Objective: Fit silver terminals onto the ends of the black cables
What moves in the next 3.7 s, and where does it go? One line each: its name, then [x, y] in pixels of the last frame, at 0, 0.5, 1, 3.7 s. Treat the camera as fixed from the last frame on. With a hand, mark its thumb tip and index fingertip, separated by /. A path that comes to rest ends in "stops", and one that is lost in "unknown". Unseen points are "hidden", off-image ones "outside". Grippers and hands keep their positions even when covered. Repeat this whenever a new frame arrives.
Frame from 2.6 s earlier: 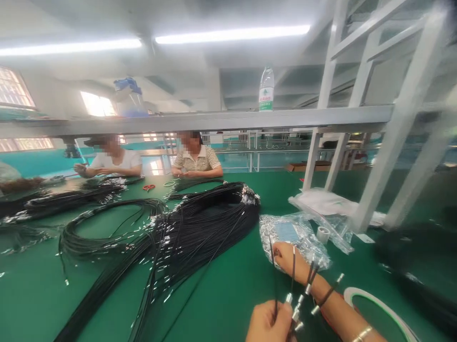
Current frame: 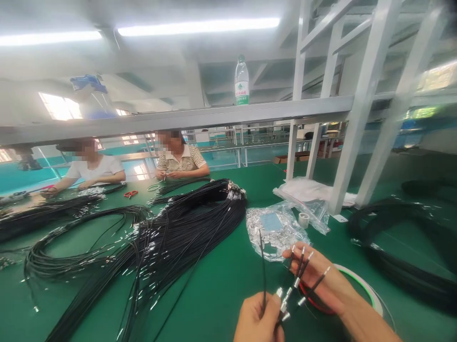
bunch of black cables with silver ends: [284, 298] [279, 294] [275, 294] hidden
left hand: [280, 290]/[280, 316] [280, 288]/[278, 302] [260, 281]/[271, 307] unknown
right hand: [294, 249]/[295, 251] [279, 273]/[271, 268] [252, 239]/[256, 243] [263, 244]/[262, 245]

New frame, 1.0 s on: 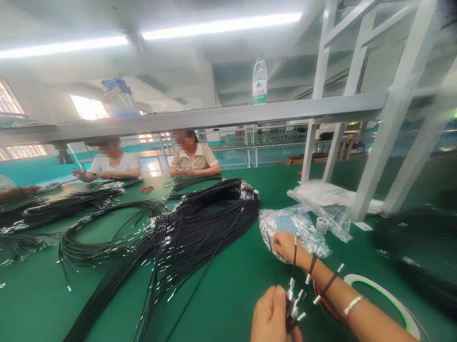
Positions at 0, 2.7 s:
right hand: [266, 239]/[270, 244] [278, 245]/[276, 246]

